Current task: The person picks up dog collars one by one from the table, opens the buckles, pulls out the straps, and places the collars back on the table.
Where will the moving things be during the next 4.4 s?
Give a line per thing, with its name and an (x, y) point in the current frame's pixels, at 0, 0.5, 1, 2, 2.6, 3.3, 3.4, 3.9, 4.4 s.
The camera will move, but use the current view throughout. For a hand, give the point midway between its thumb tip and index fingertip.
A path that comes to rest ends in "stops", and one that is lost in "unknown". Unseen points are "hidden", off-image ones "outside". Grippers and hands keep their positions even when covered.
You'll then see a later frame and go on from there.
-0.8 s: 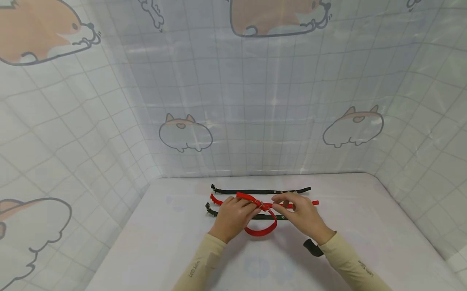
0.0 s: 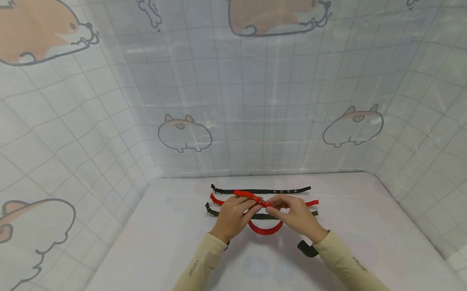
red dog collar: (266, 232) (268, 234) (269, 235) (268, 236) (270, 238) (269, 240) (269, 241) (266, 244) (259, 231)
left hand: (255, 209) (253, 206) (255, 208) (253, 208) (253, 207) (254, 204) (253, 203) (244, 200) (232, 203)
right hand: (261, 210) (264, 211) (262, 211) (262, 210) (263, 209) (264, 208) (264, 208) (268, 208) (279, 208)

